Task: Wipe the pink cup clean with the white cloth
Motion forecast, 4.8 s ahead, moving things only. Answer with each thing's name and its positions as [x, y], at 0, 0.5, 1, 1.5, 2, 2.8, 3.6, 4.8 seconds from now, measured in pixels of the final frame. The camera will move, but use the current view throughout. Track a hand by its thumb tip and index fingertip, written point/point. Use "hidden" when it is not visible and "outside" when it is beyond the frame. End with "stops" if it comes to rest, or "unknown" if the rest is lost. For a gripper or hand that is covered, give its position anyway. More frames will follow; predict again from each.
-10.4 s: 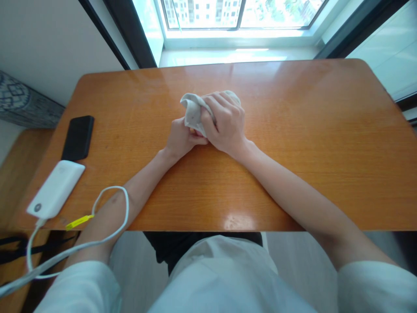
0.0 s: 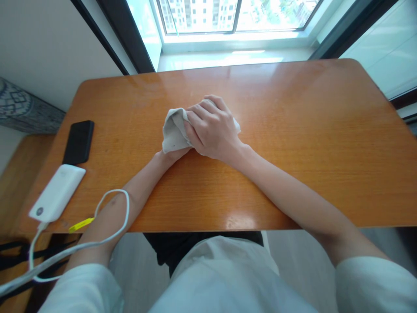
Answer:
pink cup: hidden [209, 136] [209, 137] [208, 137] [209, 137] hidden [198, 134] [188, 117]
white cloth: [179, 130] [212, 118] [180, 130] [212, 119] [211, 118] [195, 119] [193, 112] [226, 99]
right hand: [185, 119]/[189, 130] [218, 101]/[223, 115] [187, 118]/[190, 128] [217, 105]/[216, 115] [221, 103]/[215, 114] [212, 118]/[206, 102] [206, 118]/[197, 94] [235, 100]/[231, 91]

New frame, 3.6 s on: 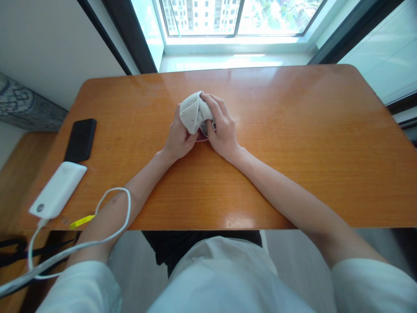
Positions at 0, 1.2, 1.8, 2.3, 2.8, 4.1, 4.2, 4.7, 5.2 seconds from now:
pink cup: [200, 134] [190, 118] [200, 127] stops
white cloth: [195, 112] [228, 100] [234, 98] [242, 138] [250, 169] hidden [257, 150] [211, 183] [218, 201]
left hand: [200, 127]/[197, 117] [184, 113]/[183, 102] [189, 123]/[196, 115] [195, 114]/[202, 109] [232, 202]/[236, 182] [198, 185]/[205, 172] [180, 186]/[185, 173] [195, 229]/[192, 217] [163, 231]/[175, 229]
right hand: [208, 119]/[199, 95] [236, 101]/[232, 93] [237, 102]/[234, 93] [245, 142]/[244, 136] [257, 191]/[257, 174] [313, 225]/[338, 195] [224, 209]/[193, 180] [261, 191]/[240, 175] [272, 261]/[270, 262]

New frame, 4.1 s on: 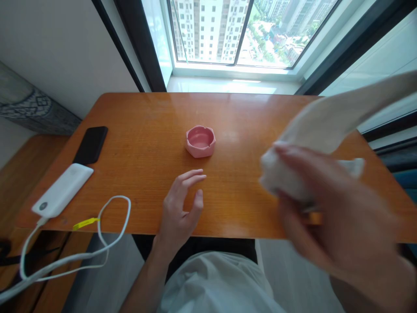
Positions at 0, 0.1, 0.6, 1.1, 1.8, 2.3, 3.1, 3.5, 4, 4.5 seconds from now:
white cloth: [313, 139] [246, 161] [209, 190] [214, 208] [216, 203] [219, 190] [219, 189] [219, 189] [219, 189] [210, 195]
left hand: [197, 190]/[204, 179] [181, 190]/[187, 178] [191, 233]/[189, 222] [160, 236]/[172, 234] [159, 232]/[165, 235] [179, 174]/[177, 176] [188, 188]/[190, 175] [203, 194]/[193, 168] [171, 213]/[174, 204] [186, 251]/[187, 240]
right hand: [291, 223]/[295, 191] [219, 212]/[194, 183] [254, 200]/[235, 184] [262, 266]/[261, 268] [277, 229]/[275, 228] [257, 172]/[253, 170] [261, 178]/[254, 165] [230, 196]/[232, 170] [197, 234]/[185, 222] [193, 239]/[188, 240]

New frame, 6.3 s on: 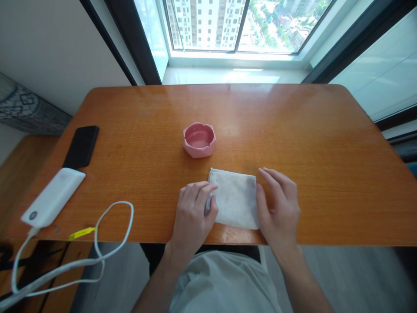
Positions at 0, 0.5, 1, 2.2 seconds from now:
pink cup: [199, 139] [199, 139] [199, 139] [216, 123]
white cloth: [233, 199] [233, 199] [229, 224] [221, 171]
left hand: [212, 196]/[218, 190] [216, 202]/[223, 178] [197, 177]/[201, 161] [211, 121]/[204, 103]
right hand: [259, 188]/[257, 169] [225, 206]/[223, 180] [230, 238]/[214, 217] [216, 150]/[206, 131]

